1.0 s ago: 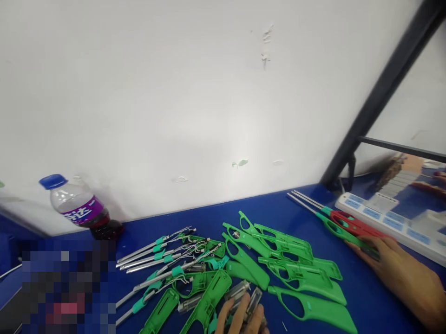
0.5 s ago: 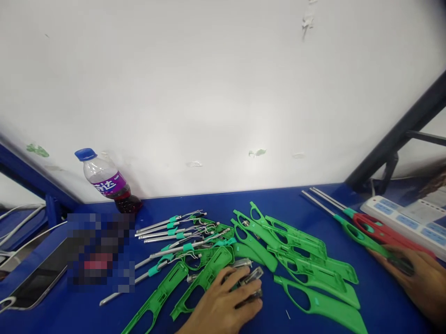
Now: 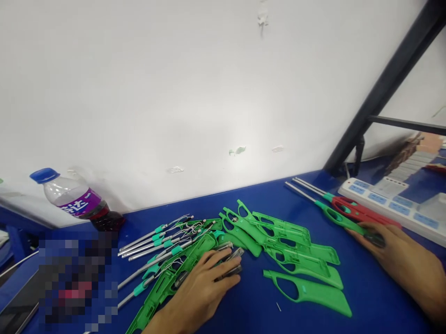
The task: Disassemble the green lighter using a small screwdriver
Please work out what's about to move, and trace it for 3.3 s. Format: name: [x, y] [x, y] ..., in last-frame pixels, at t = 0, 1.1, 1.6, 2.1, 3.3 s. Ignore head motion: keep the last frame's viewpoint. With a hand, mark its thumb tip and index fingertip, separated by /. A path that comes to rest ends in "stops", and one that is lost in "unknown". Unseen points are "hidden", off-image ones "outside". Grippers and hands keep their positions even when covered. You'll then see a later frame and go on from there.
green utility lighter: [339, 219] [336, 219] [318, 268] outside outside
small screwdriver: [375, 238] [375, 239] [371, 293] outside outside
pile of green casing halves: [293, 252] [284, 235] [276, 245] stops
green casing half: [150, 306] [141, 319] stops
left hand: [231, 282]/[241, 276] [304, 275]/[306, 246] outside outside outside

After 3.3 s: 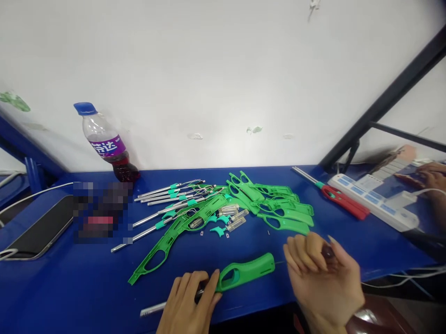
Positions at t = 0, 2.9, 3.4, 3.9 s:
small screwdriver: [328, 252] hidden [284, 242] [292, 242]
right hand: [332, 239]/[326, 274] [266, 230]/[263, 216] [282, 229]/[279, 227] [296, 232]/[282, 228]

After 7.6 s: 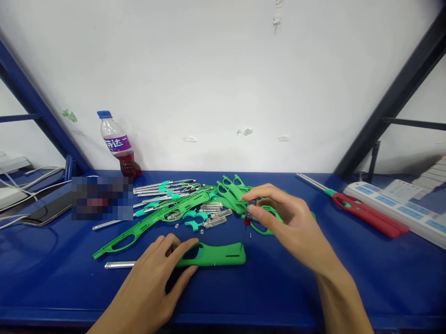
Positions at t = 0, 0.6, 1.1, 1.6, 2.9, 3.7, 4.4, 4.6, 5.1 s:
small screwdriver: [247, 221] [248, 221] [248, 220] [250, 221] [247, 215] [245, 215] [249, 216] [249, 213] [261, 205]
right hand: [249, 208]/[244, 203] [249, 205]/[244, 202] [246, 209]/[242, 203] [245, 210]/[244, 204] [246, 205]/[240, 194] [244, 209]/[237, 192] [244, 206]/[243, 195] [242, 209]/[236, 194] [252, 201]/[239, 187]

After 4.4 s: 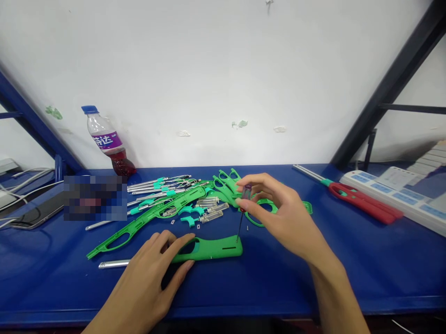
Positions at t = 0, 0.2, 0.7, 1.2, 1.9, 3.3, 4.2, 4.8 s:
small screwdriver: [243, 209] [243, 206] [255, 198] [250, 227] [255, 226] [255, 232] [249, 226] [238, 215]
tiny screw: hidden hidden [237, 239] [236, 240] [237, 239] [240, 246] [234, 239] [224, 217]
right hand: [238, 200]/[236, 188] [235, 202]/[230, 187] [246, 194]/[232, 181] [238, 241]/[237, 243] [238, 238]/[239, 240] [243, 246]/[243, 251] [236, 234]/[236, 240] [225, 222]/[230, 216]

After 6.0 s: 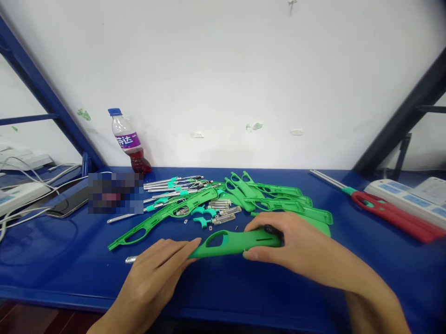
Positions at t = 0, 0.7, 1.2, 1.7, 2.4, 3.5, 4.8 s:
green utility lighter: [223, 243] [215, 243] [216, 243] [212, 243] [214, 261] [214, 255] [226, 260]
small screwdriver: [273, 231] [264, 227] [270, 226] [260, 230] [253, 255] hidden [291, 225]
green lighter cover half: hidden hidden hidden hidden hidden [218, 252] [281, 239]
right hand: [243, 253]/[245, 238] [243, 251]/[241, 237] [244, 252]/[245, 237] [248, 245]/[242, 232] [224, 270]/[229, 253] [211, 261]/[217, 254] [256, 215]/[257, 215]

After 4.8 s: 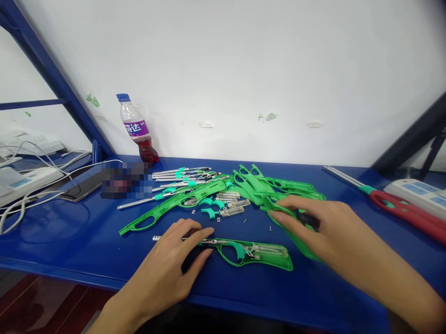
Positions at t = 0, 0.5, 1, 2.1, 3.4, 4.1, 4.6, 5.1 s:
green utility lighter: [236, 251] [236, 252] [228, 256] [221, 259] [223, 257] [222, 256] [221, 257] [217, 252]
small screwdriver: [308, 221] [300, 228] [298, 229] [270, 244] [260, 246] [259, 249] [268, 251] [323, 237]
green lighter cover half: [296, 235] [299, 247] [295, 248] [321, 235] stops
clear lighter fuel tank: [269, 250] [269, 249] [261, 253] [247, 254] [247, 252] [243, 245] [247, 248] [291, 231]
teal lighter trigger: [238, 250] [238, 251] [229, 254] [219, 255] [207, 231] stops
left hand: [206, 248]/[216, 230] [209, 252]/[224, 240] [215, 257]/[219, 246] [201, 248]/[211, 250] [208, 249]/[216, 247] [206, 247]/[216, 246] [203, 246]/[217, 243] [200, 244]/[214, 242]
right hand: [270, 209]/[269, 208] [279, 234]/[272, 231] [273, 237]/[266, 233] [259, 257]/[251, 255] [250, 257]/[243, 254] [244, 249]/[238, 245] [254, 252]/[239, 250] [291, 229]/[282, 227]

